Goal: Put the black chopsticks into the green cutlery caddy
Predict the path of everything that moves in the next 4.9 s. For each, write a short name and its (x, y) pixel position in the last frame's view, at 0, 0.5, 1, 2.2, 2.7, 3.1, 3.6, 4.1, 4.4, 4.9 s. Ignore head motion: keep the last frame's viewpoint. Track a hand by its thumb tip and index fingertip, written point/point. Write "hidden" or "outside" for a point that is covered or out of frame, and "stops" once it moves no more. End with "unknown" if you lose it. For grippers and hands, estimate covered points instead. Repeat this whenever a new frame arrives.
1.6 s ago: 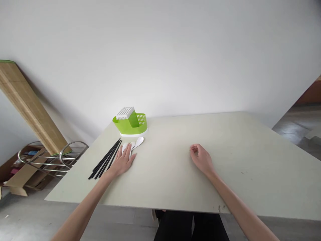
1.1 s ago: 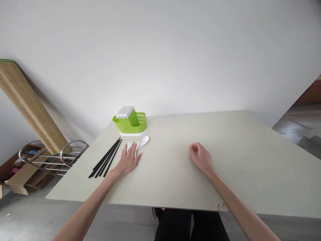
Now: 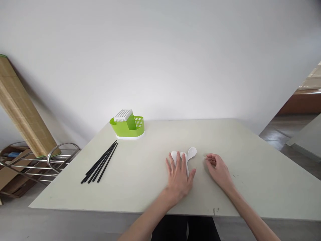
green cutlery caddy: (127, 126) (131, 125) (149, 126) (170, 127) stops
pair of black chopsticks: (98, 161) (98, 161) hidden (105, 157) (122, 153) (143, 157) (146, 164) stops
pair of black chopsticks: (101, 164) (101, 164) hidden (105, 159) (121, 154) (143, 158) (150, 167) stops
pair of black chopsticks: (105, 164) (105, 164) hidden (107, 164) (124, 155) (145, 159) (150, 168) stops
small white spoon: (174, 157) (176, 165) stops
left hand: (193, 170)/(185, 152) (126, 117)/(124, 112) (149, 118)/(147, 114) (107, 162)/(105, 152) (124, 164)/(123, 154) (148, 167)/(146, 156) (147, 161)/(146, 152) (146, 162)/(147, 153) (147, 162)/(147, 154) (147, 161)/(147, 158)

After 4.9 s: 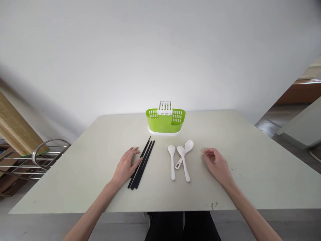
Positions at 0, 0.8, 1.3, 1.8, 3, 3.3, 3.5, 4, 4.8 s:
pair of black chopsticks: (140, 159) (126, 150) (124, 137) (121, 132) (135, 142) (158, 146) (159, 149) (143, 147) (118, 117)
left hand: (141, 158)/(141, 155) (124, 153)/(125, 156) (123, 142)/(123, 143) (128, 137)/(125, 134) (143, 145)/(142, 144) (166, 152)/(165, 150) (166, 154)/(165, 149) (143, 146)/(146, 146) (124, 118)/(124, 121)
right hand: (205, 154)/(204, 152) (205, 154)/(204, 152) (205, 154)/(203, 152) (205, 154)/(203, 152) (202, 155)/(200, 154) (178, 165)/(171, 166) (176, 165)/(173, 172) (181, 155)/(175, 151) (181, 131)/(177, 126)

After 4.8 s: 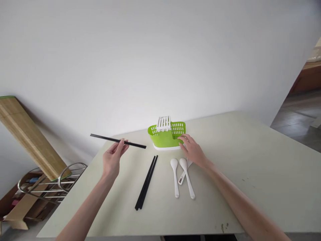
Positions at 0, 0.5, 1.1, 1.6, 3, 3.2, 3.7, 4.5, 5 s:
pair of black chopsticks: (119, 141) (154, 122) (160, 126) stops
pair of black chopsticks: (145, 182) (145, 182) (145, 182) (145, 182) (143, 182) (143, 183) (131, 182) (132, 180) (135, 176)
left hand: (124, 140)/(126, 142) (158, 123)/(157, 123) (158, 129)/(160, 130) (150, 126)/(150, 128) (143, 181)/(141, 179) (143, 180)/(142, 178) (131, 182)/(130, 184) (127, 184)/(128, 189) (131, 179)/(133, 184)
right hand: (181, 143)/(177, 139) (187, 142)/(183, 139) (186, 144)/(183, 140) (187, 145)/(183, 139) (197, 144)/(198, 140) stops

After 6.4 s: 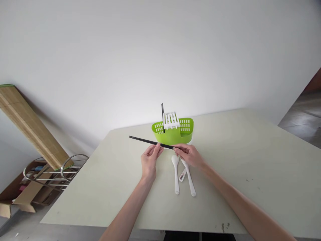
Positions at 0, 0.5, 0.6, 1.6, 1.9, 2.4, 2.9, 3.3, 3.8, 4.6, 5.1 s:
pair of black chopsticks: (152, 143) (152, 145) (151, 142) (159, 119) (160, 119) stops
pair of black chopsticks: (149, 177) (149, 177) (149, 177) (149, 177) (149, 177) (149, 177) (149, 177) (146, 179) (137, 174) (163, 147) (164, 141)
left hand: (160, 144)/(160, 146) (153, 145)/(154, 146) (150, 141)/(151, 143) (160, 120)/(159, 122) (159, 121)/(159, 122) (144, 129)/(146, 130) (148, 172)/(144, 173) (147, 176)/(145, 178) (130, 177)/(130, 184) (166, 148)/(166, 150) (170, 143)/(168, 145)
right hand: (175, 149)/(171, 149) (175, 151)/(171, 150) (175, 151)/(172, 150) (205, 130)/(204, 132) (204, 130)/(202, 132) (203, 131)/(202, 133) (203, 134)/(203, 135) (204, 135)/(204, 136) (202, 134)/(202, 136) (187, 153)/(178, 148) (185, 154)/(177, 154)

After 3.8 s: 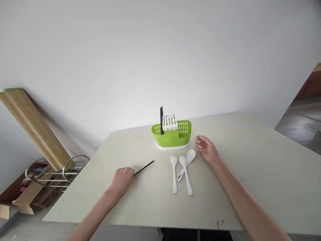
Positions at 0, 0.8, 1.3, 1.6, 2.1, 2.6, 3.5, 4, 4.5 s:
pair of black chopsticks: (136, 173) (161, 147) (162, 142) (162, 142) (162, 144) (138, 114) (160, 122) stops
left hand: (130, 177)/(130, 183) (164, 149)/(164, 150) (168, 144)/(167, 146) (164, 143)/(163, 144) (161, 143)/(161, 144) (136, 113)/(135, 114) (152, 121)/(151, 121) (141, 181)/(140, 169) (140, 185)/(137, 171)
right hand: (198, 136)/(199, 138) (184, 153)/(176, 149) (183, 154)/(175, 155) (183, 155)/(175, 155) (183, 156)/(175, 156) (186, 153)/(176, 149) (187, 151)/(178, 145) (202, 138)/(198, 138) (197, 148)/(198, 150)

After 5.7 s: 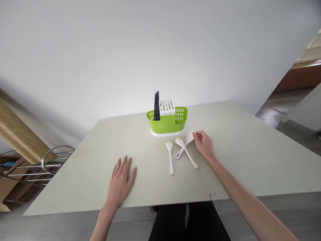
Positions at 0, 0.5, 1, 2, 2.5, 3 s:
wide white spoon with label: (187, 143) (186, 142) (193, 138) (182, 145) (181, 143) (184, 158)
left hand: (136, 170)/(131, 158) (135, 170)/(132, 159) (135, 170)/(132, 159) (135, 170)/(131, 159) (135, 170)/(133, 160) (182, 155)/(177, 158)
right hand: (193, 132)/(194, 136) (194, 132)/(196, 135) (202, 130)/(203, 133) (186, 134)/(187, 138) (185, 137)/(183, 138) (182, 144)/(179, 145)

